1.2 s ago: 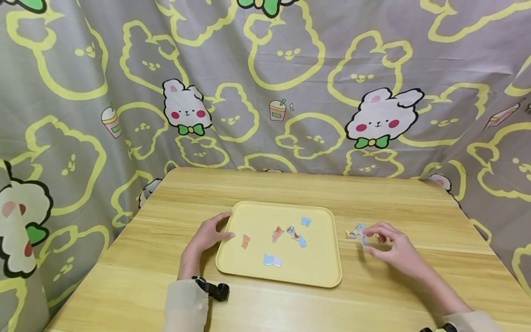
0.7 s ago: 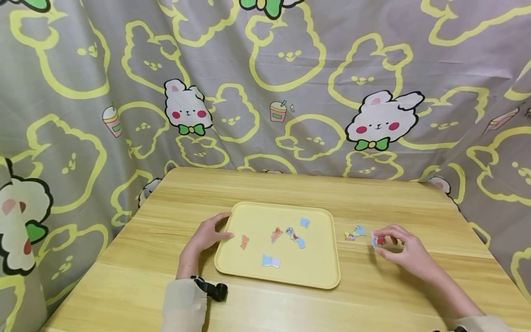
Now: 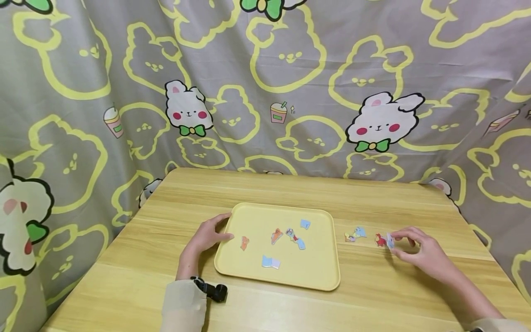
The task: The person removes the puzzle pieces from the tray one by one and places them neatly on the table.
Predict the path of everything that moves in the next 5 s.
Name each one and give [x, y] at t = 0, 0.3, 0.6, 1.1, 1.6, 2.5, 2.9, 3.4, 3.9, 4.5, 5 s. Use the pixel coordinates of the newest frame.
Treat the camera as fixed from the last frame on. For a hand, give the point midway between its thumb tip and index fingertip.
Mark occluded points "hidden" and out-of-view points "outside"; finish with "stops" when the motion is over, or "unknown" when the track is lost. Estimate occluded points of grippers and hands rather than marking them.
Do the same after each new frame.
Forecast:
white and blue puzzle piece with a red mark: [389, 242] [396, 242] [401, 241] stops
right hand: [393, 245] [400, 244] [406, 245] [406, 245] [405, 247] [403, 248] [404, 244] [396, 240] [371, 238] [335, 240] [310, 244]

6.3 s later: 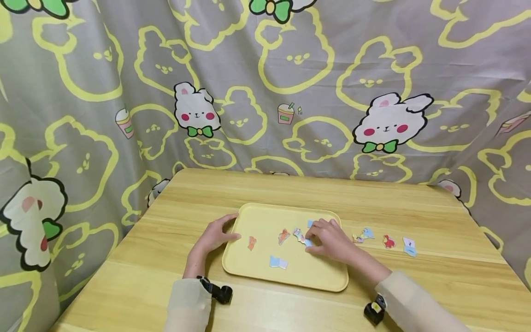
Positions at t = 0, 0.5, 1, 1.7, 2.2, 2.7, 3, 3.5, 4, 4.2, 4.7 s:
long blue cartoon character puzzle piece: [302, 238] [303, 232] [304, 228] [312, 226] [328, 226] [342, 227] [350, 226] [365, 228] [383, 230] [392, 232] [410, 237]
right hand: [306, 247] [307, 242] [308, 237] [314, 236] [331, 235] [346, 237] [354, 237] [370, 239] [389, 241] [397, 242] [416, 246]

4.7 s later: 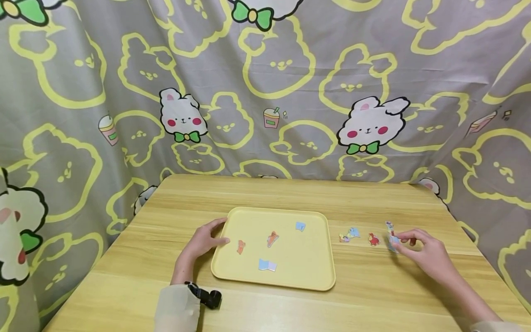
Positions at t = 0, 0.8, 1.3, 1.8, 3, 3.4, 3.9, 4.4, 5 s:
long blue cartoon character puzzle piece: [392, 233] [411, 237] [414, 238] [413, 241] [411, 245] stops
right hand: [398, 242] [416, 246] [420, 248] [418, 253] [416, 256] [413, 254] [395, 242] [370, 235] [344, 230]

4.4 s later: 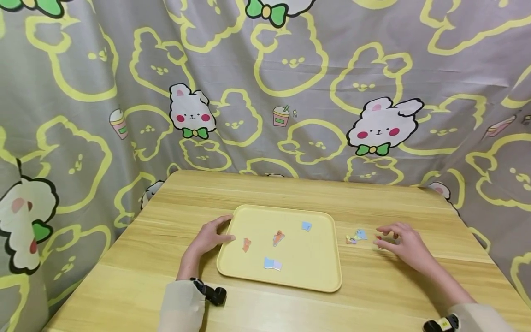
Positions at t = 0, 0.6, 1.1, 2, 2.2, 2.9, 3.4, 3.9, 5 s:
small light blue square puzzle piece: [306, 226] [306, 226] [306, 226] [306, 226] [306, 227] [306, 226] [307, 224] [311, 224] [325, 232]
right hand: [378, 238] [352, 232] [331, 230] [308, 230] [307, 230] [307, 229] [308, 228] [312, 229] [327, 236]

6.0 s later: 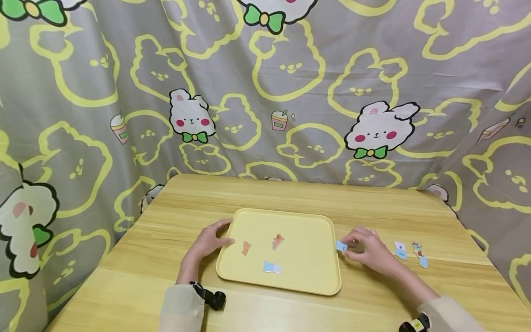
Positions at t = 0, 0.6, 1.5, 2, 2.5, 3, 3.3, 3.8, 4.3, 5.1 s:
small light blue square puzzle piece: [342, 246] [352, 254] [360, 264] [360, 266] stops
right hand: [344, 251] [355, 259] [363, 269] [362, 271] [360, 273] [362, 274] [362, 273] [350, 268] [329, 266] [292, 269]

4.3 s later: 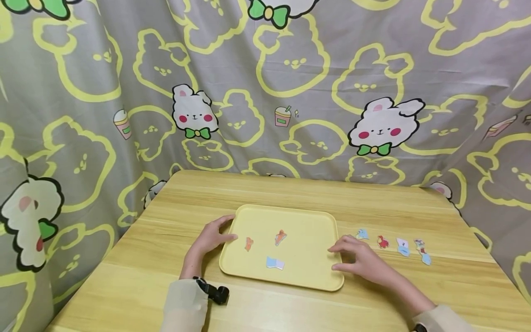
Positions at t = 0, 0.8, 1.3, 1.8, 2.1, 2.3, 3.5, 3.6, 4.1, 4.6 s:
blue and pink rectangular puzzle piece: [275, 264] [275, 264] [275, 264] [274, 263] [272, 265] [272, 266] [276, 257] [277, 257] [290, 255] [312, 252]
right hand: [332, 263] [295, 266] [281, 268] [277, 269] [278, 268] [278, 268] [284, 261] [285, 260] [297, 259] [319, 258]

